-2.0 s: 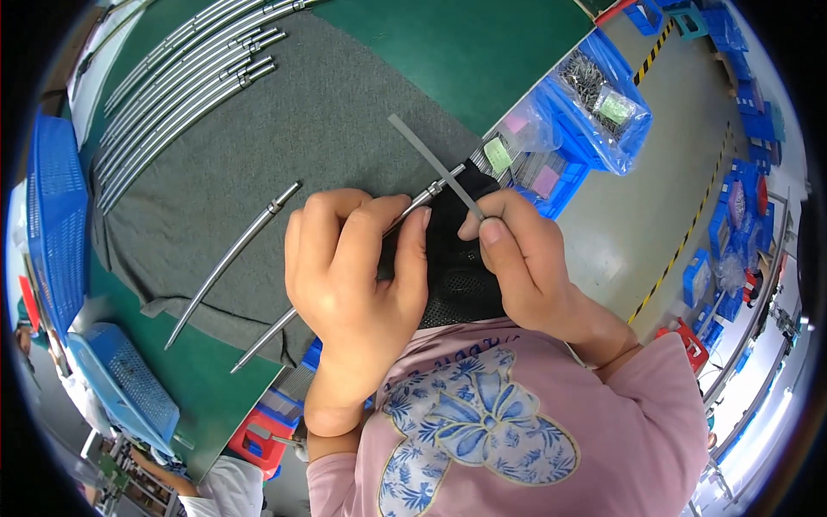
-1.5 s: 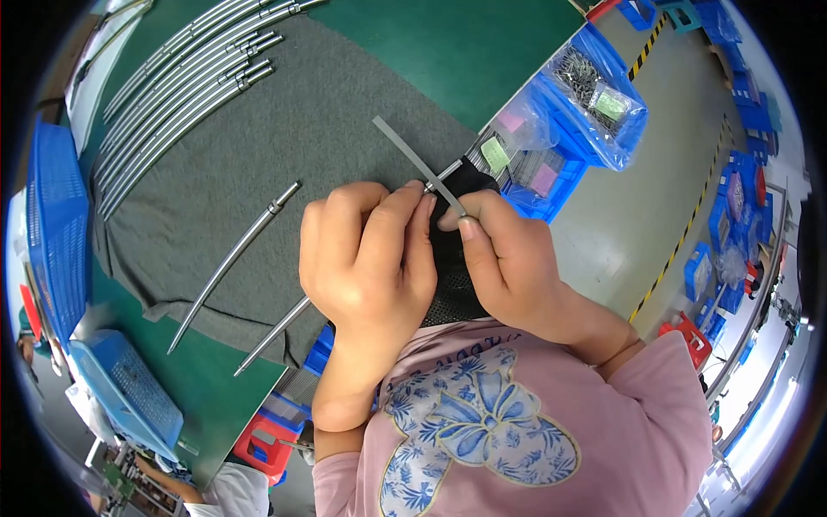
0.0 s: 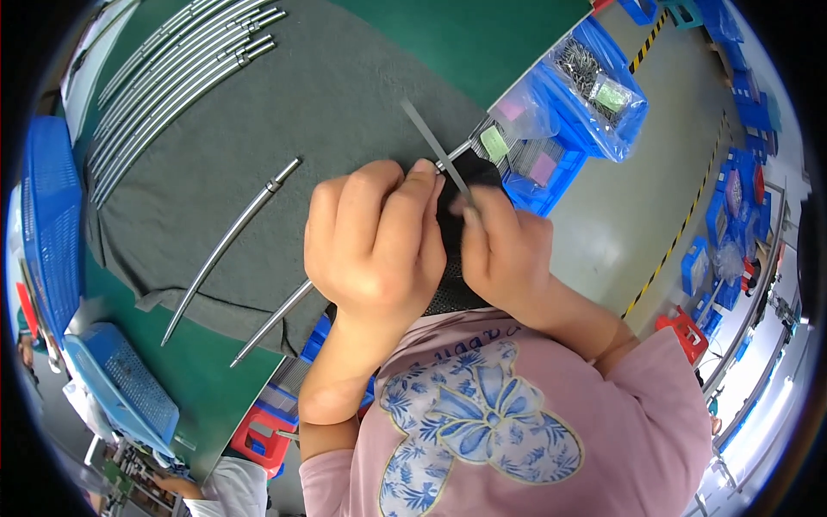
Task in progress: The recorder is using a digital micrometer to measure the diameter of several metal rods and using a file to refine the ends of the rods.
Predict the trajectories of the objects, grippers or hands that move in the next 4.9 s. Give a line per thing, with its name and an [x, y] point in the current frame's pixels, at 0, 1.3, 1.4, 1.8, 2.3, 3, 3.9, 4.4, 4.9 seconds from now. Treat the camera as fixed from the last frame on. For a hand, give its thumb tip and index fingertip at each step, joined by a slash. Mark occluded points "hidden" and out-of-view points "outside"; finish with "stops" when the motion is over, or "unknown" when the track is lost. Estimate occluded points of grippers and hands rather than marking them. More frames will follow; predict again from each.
flat metal file: [446, 160] [448, 168] [447, 171] [457, 175] [458, 172] [425, 142] [457, 190] [475, 30] [475, 30]
steel rod with collar: [353, 242] [339, 226] [338, 226] [339, 231] [340, 236] [347, 237] [349, 238] [344, 239] [329, 256]
dark gray cloth: [275, 169] [275, 169] [275, 169] [275, 169] [275, 169] [275, 169] [275, 169] [275, 169] [258, 164]
left hand: [423, 186]/[421, 171] [403, 168]/[403, 158] [404, 168]/[403, 158] [410, 173]/[410, 162] [413, 174]/[410, 173] [412, 177]/[411, 178] [409, 176]/[406, 180] [404, 175]/[403, 174] [393, 196]/[393, 188]
right hand: [463, 216]/[464, 198] [479, 218]/[466, 182] [480, 222]/[463, 183] [504, 223]/[469, 187] [514, 226]/[473, 185] [499, 210]/[457, 168] [496, 241]/[466, 202] [526, 139]/[531, 94] [443, 190]/[456, 172]

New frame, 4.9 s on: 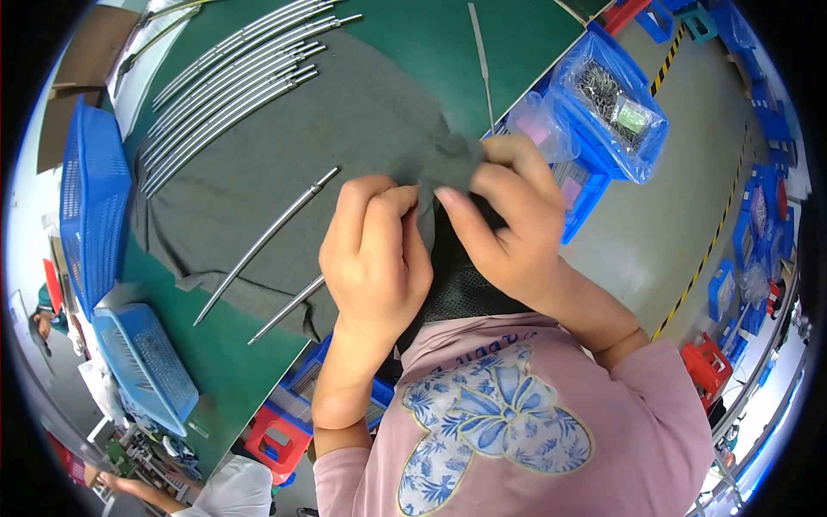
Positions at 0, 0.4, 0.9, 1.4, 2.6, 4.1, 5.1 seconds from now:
steel rod with collar: [355, 252] [328, 281] [259, 314] [187, 229] [141, 325] [181, 314] [186, 320]
dark gray cloth: [300, 176] [283, 190] [235, 191] stops
digital micrometer: hidden outside outside outside outside [287, 110] [275, 126]
left hand: [412, 206]/[410, 197] [403, 219]/[400, 212] [329, 255]/[316, 251] [257, 172]/[278, 134] [149, 274]/[167, 247] [253, 298]/[260, 268] [252, 318]/[259, 280]
right hand: [452, 200]/[462, 184] [429, 189]/[446, 175] [357, 223]/[387, 195] [347, 124]/[348, 167] outside outside/[241, 105] outside/[227, 158]

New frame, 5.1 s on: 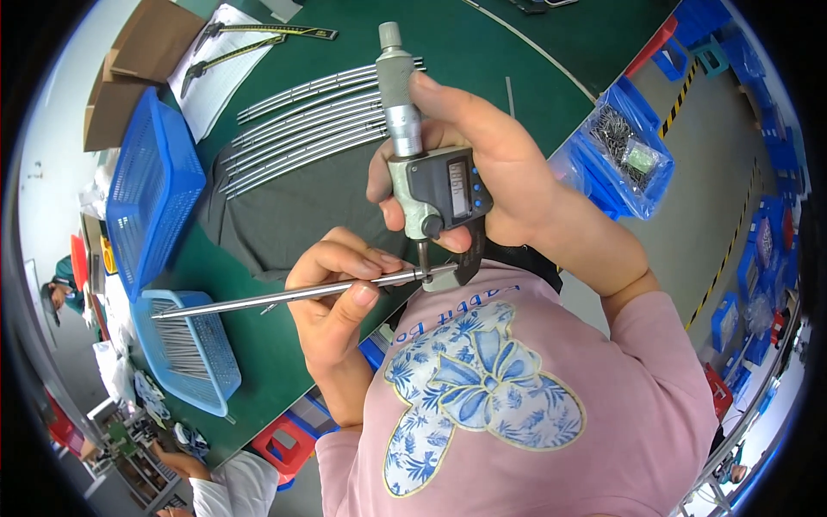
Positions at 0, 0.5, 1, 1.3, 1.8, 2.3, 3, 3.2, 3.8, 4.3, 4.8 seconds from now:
steel rod with collar: [310, 292] [308, 292] [313, 292] [313, 294] [314, 293] [314, 295] [314, 293] [314, 293] [315, 298] [316, 310] [283, 305]
digital micrometer: [430, 184] [416, 189] [427, 190] [430, 191] [427, 199] [434, 195] [438, 196] [438, 200] [442, 202] [437, 225] [387, 182]
left hand: [371, 292]/[372, 269] [365, 289]/[366, 268] [370, 294]/[371, 272] [366, 296]/[367, 275] [369, 294]/[370, 274] [369, 296]/[369, 273] [371, 295]/[370, 272] [370, 295]/[371, 274] [371, 300]/[371, 280] [373, 312]/[375, 288] [358, 301]/[364, 275]
right hand: [429, 64]/[376, 188] [433, 67]/[373, 177] [435, 66]/[379, 185] [435, 74]/[379, 187] [437, 70]/[380, 191] [439, 74]/[379, 187] [438, 75]/[381, 193] [441, 73]/[379, 194] [443, 75]/[383, 196] [446, 88]/[383, 201] [410, 196]/[406, 174]

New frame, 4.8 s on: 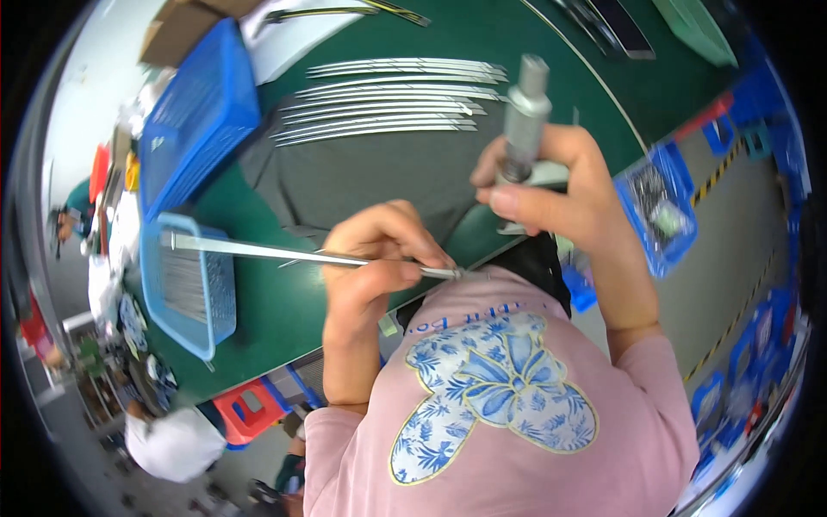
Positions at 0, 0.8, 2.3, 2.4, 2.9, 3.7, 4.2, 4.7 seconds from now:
steel rod with collar: [329, 258] [316, 192] [348, 229] [349, 228] [353, 232] [358, 233] stops
digital micrometer: [521, 162] [505, 124] [484, 186] [487, 186] [493, 191] [502, 191] stops
left hand: [406, 275]/[419, 252] [206, 314]/[253, 213] [419, 240]/[424, 239] [422, 239]/[424, 239] [419, 245]/[418, 244] [418, 247]/[421, 242] stops
right hand: [491, 189]/[484, 171] [488, 107]/[483, 98] [539, 81]/[455, 148] [540, 81]/[456, 147] [525, 85]/[452, 169] [535, 87]/[455, 165] stops

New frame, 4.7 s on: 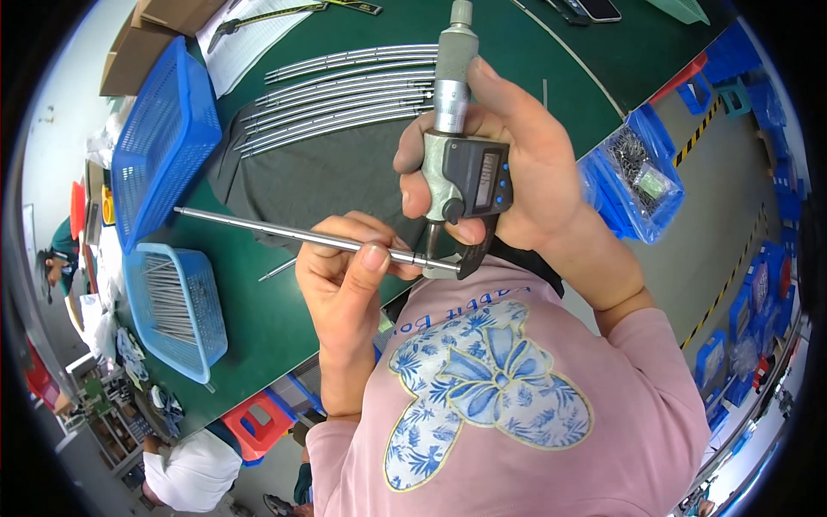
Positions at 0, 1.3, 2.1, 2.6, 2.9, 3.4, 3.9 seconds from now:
flat metal file: hidden [540, 127] [540, 127] [540, 127] [540, 127] [540, 127] [552, 160]
steel rod with collar: [320, 238] [185, 337] hidden hidden hidden hidden hidden
steel rod with collar: [282, 268] [282, 268] [282, 268] [282, 268] [282, 268] [346, 238] [423, 254]
dark gray cloth: [336, 178] [336, 178] [353, 170] [363, 176] [373, 183] [381, 178] [381, 178]
digital micrometer: [460, 171] [549, 143] [558, 160] [510, 29] [500, 38] [506, 44] [506, 44]
left hand: [375, 247]/[380, 241] [170, 318]/[178, 325] [392, 201]/[390, 192] [434, 239]/[431, 234] [448, 278]/[437, 275] [383, 218]/[378, 214] [462, 226]/[462, 222]
right hand: [485, 57]/[406, 157] [600, 78]/[538, 81] [561, 143]/[530, 138] [483, 7]/[493, 19] [475, 11]/[496, 12] [539, 123]/[566, 130] [551, 176]/[552, 188]

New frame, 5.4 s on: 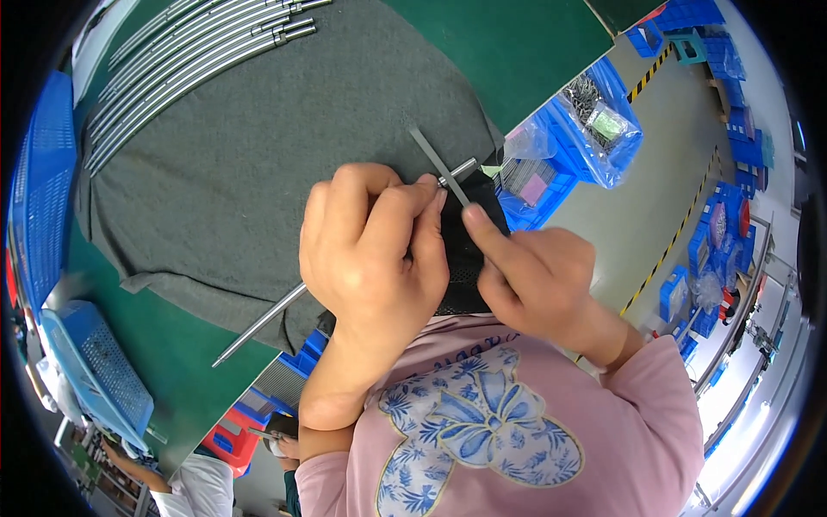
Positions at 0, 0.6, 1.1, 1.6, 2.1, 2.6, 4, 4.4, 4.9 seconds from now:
flat metal file: [456, 189] [452, 181] [454, 187] [470, 216] [499, 250] [501, 181] [435, 167] [436, 166] [447, 180]
steel rod with collar: [346, 253] [347, 252] [347, 254] [344, 254] [346, 252] [347, 251] [334, 238] stops
left hand: [427, 196]/[427, 192] [424, 195]/[423, 195] [425, 193]/[422, 198] [425, 191]/[422, 200] [422, 197]/[420, 196] [415, 206]/[414, 199] [405, 182]/[407, 173] [407, 184]/[409, 174] [409, 186]/[410, 181]
right hand: [507, 249]/[475, 210] [494, 257]/[470, 210] [499, 251]/[471, 207] [509, 262]/[481, 225] [527, 286]/[506, 257] [516, 232]/[511, 195] [485, 232]/[454, 186] [494, 243]/[459, 196] [495, 244]/[459, 195]

